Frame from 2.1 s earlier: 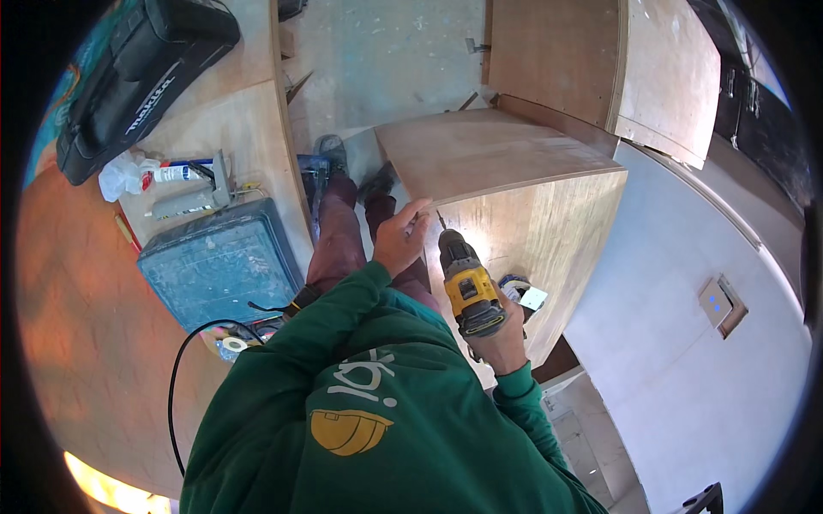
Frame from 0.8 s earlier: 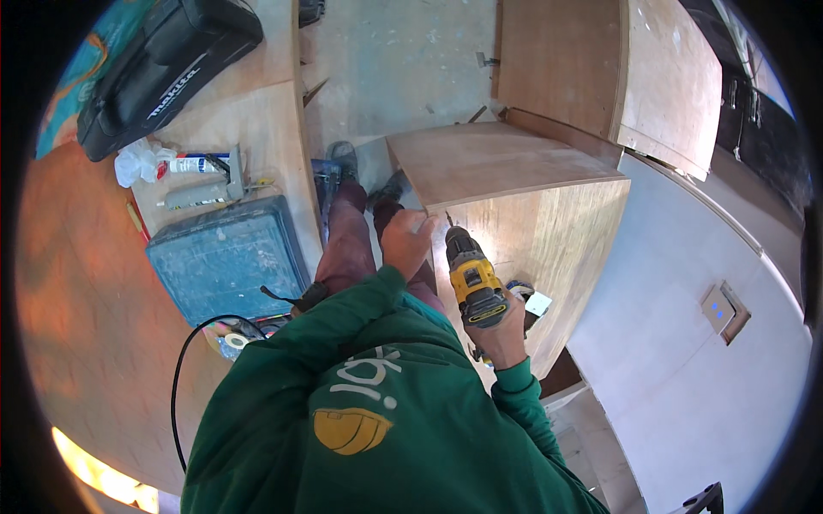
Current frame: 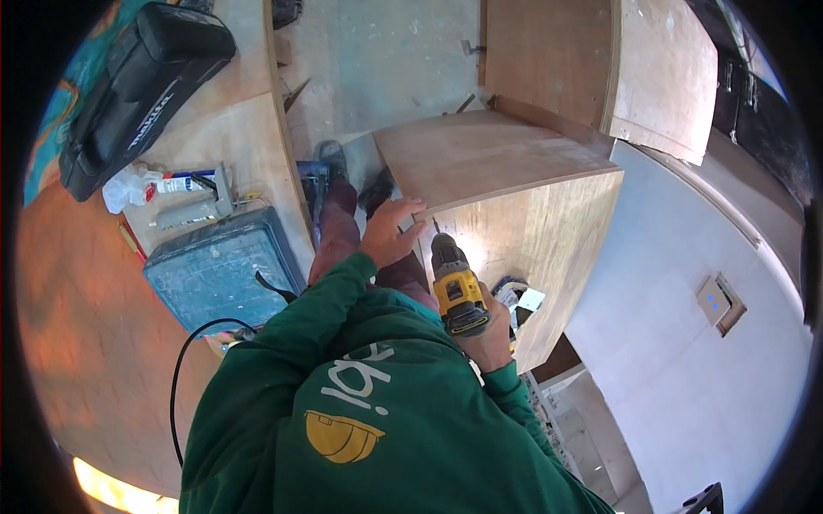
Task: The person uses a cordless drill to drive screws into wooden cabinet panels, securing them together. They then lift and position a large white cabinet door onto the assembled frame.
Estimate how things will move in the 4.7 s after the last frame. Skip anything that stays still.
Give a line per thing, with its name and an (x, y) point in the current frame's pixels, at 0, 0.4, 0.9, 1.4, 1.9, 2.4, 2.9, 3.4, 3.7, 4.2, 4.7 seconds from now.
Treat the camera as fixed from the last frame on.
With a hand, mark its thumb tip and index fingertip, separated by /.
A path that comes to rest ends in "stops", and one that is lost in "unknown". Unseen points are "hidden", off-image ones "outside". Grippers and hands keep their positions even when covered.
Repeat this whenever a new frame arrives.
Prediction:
yellow and black cordless drill: (458, 290) (450, 289) (447, 285) (445, 283) (446, 280) (457, 278) (554, 304) (544, 282) (537, 270) (515, 286) (524, 274)
right hand: (440, 313)/(465, 295) (434, 315)/(459, 292) (431, 309)/(458, 294) (431, 309)/(456, 288) (432, 306)/(456, 284) (437, 299)/(455, 278) (513, 277)/(523, 269) (506, 261)/(507, 242) (513, 253)/(509, 231) (476, 258)/(481, 259) (487, 242)/(502, 250)

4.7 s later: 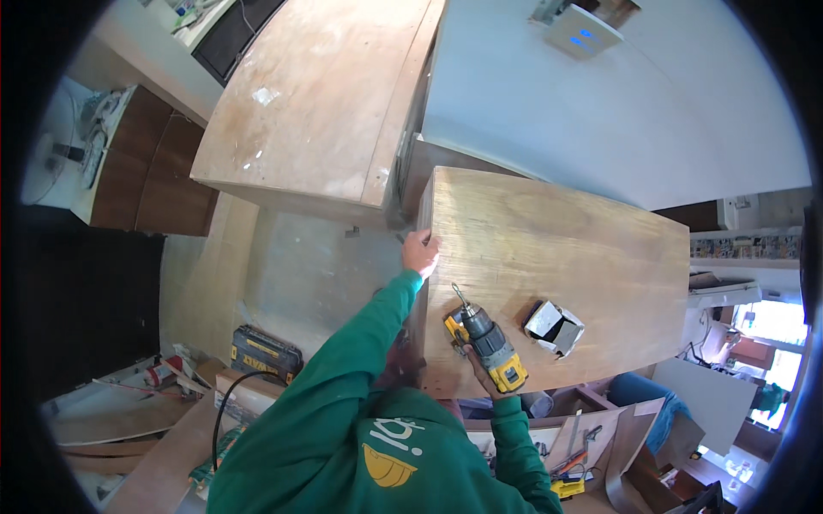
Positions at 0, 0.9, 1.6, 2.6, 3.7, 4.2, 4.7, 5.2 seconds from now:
yellow and black cordless drill: (489, 347) (483, 351) (483, 351) (483, 351) (485, 162) (479, 150) (472, 146) (472, 139)
left hand: (437, 239)/(435, 235) (433, 230)/(429, 219) (432, 240)/(422, 227) (461, 194)/(462, 190) (441, 181)/(440, 176) (440, 183)/(443, 176) (438, 184)/(440, 180) (437, 178)/(436, 176)
right hand: (465, 349)/(485, 329) (567, 350)/(568, 343) (560, 328)/(560, 326) (541, 363)/(550, 342) (482, 185)/(492, 176) (481, 175)/(490, 167) (478, 172)/(492, 162) (478, 171)/(490, 170)

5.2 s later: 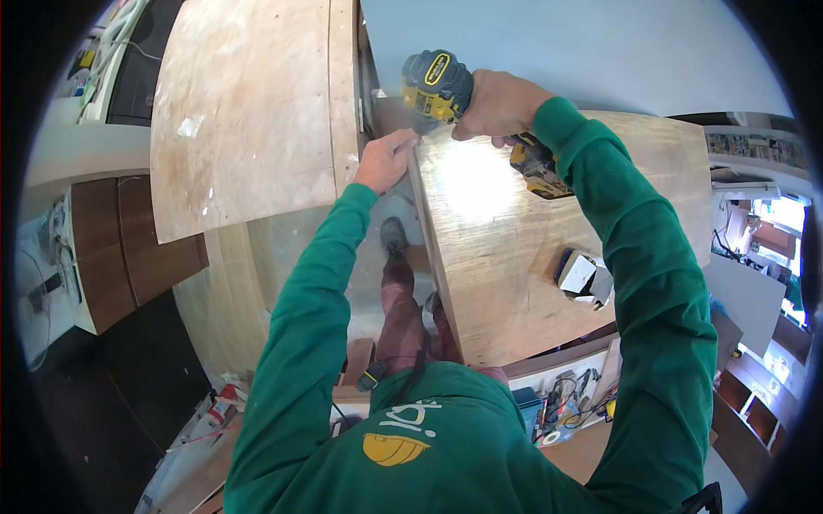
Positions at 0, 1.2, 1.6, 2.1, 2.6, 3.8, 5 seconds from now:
yellow and black cordless drill: (444, 95) (466, 114) (465, 110) (458, 115) (459, 116) (456, 120) (456, 131)
left hand: (414, 141)/(413, 137) (432, 152)/(410, 139) stops
right hand: (464, 132)/(478, 124) (482, 147)/(475, 125) (480, 146)/(481, 128) (474, 151)/(469, 127) (474, 146)/(472, 133) stops

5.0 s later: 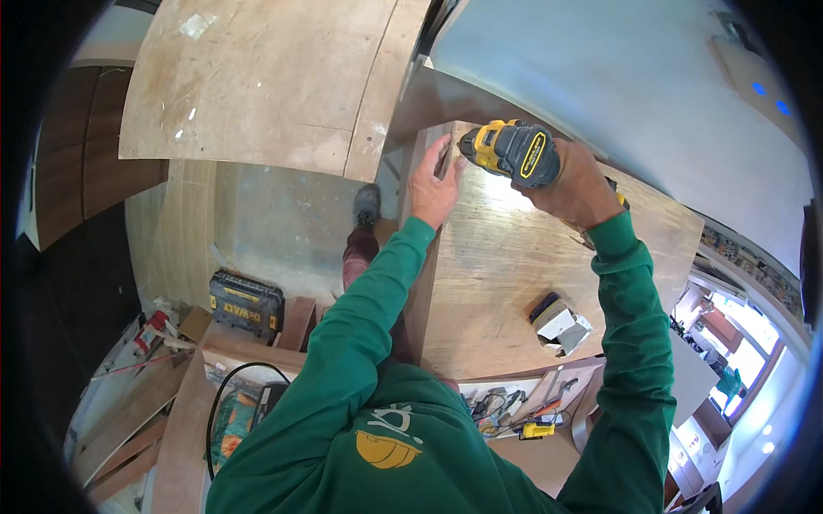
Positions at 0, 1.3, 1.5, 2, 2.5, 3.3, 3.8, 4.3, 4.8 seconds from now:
yellow and black cordless drill: (517, 155) (506, 395) (532, 413) (519, 416) (505, 410) (456, 392) (442, 385) (377, 360) (331, 289)
thin black screw: hidden hidden hidden hidden (495, 340) (424, 335) (434, 316) (414, 293) (421, 277)
left hand: (464, 160)/(448, 138) (419, 252)/(412, 241) (523, 301)/(524, 281) (543, 302)/(540, 296) (505, 339)/(505, 324) (422, 316)/(429, 313) (431, 298)/(438, 298) (423, 280)/(424, 283) (418, 280)/(416, 275)
right hand: (521, 179)/(524, 165) (480, 400)/(494, 392) (516, 410)/(518, 405) (505, 415)/(505, 412) (479, 419)/(492, 412) (443, 411)/(456, 393) (428, 401)/(454, 373) (357, 379)/(405, 357) (304, 295)/(349, 303)

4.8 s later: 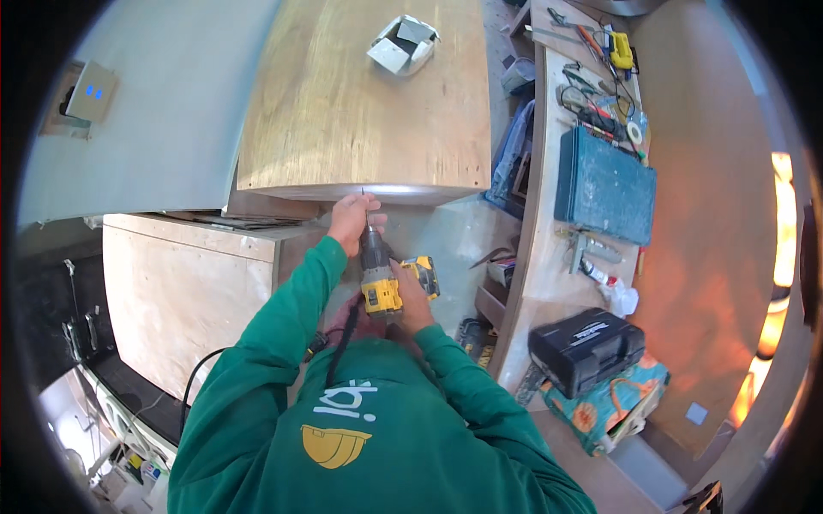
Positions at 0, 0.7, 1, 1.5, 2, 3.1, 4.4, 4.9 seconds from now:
yellow and black cordless drill: (381, 276) (364, 270) (362, 271) (361, 272) (359, 273) (365, 265) (355, 269) (352, 268)
left hand: (370, 197)/(374, 198) (362, 194)/(366, 185) (360, 193)/(364, 184) (361, 190)/(367, 185) (361, 190)/(368, 184) (359, 143)/(356, 122) (363, 144)/(362, 118) (361, 144)/(362, 118)
right hand: (390, 301)/(393, 261) (352, 277)/(370, 260) (357, 277)/(369, 257) (353, 278)/(368, 257) (353, 275)/(365, 259) (352, 278)/(370, 254) (349, 275)/(367, 251) (346, 273)/(362, 251)

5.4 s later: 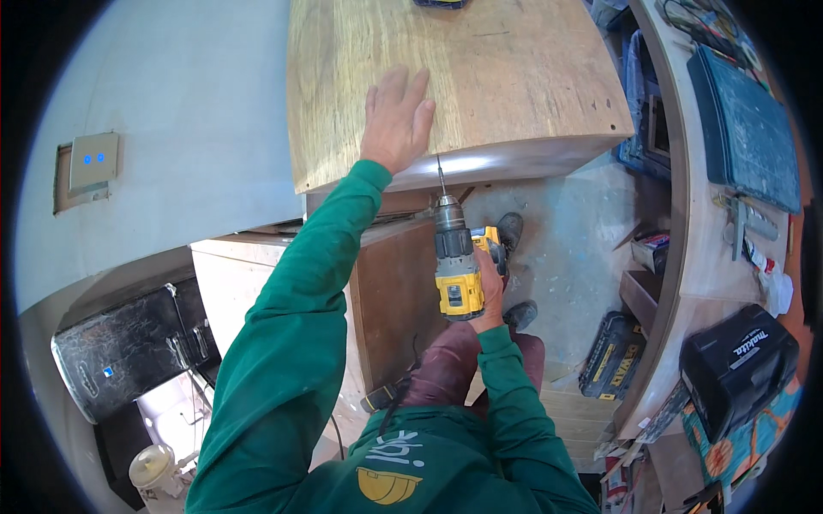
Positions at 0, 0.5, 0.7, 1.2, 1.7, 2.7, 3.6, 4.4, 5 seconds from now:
yellow and black cordless drill: (458, 270) (457, 266) (458, 264) (501, 307) (668, 304) outside (564, 49) (485, 73) (472, 81)
left hand: (430, 105)/(422, 73) (429, 105)/(424, 74) (429, 105)/(423, 74) (435, 119)/(422, 86) outside outside (495, 136)/(501, 122) (471, 146)/(472, 129) (468, 147)/(472, 129)
right hand: (452, 273)/(470, 243) (454, 268)/(469, 239) (454, 267)/(468, 237) (491, 342)/(512, 295) (654, 338)/(670, 304) (671, 3)/outside (612, 59)/(557, 47) (531, 76)/(473, 68) (511, 88)/(474, 66)

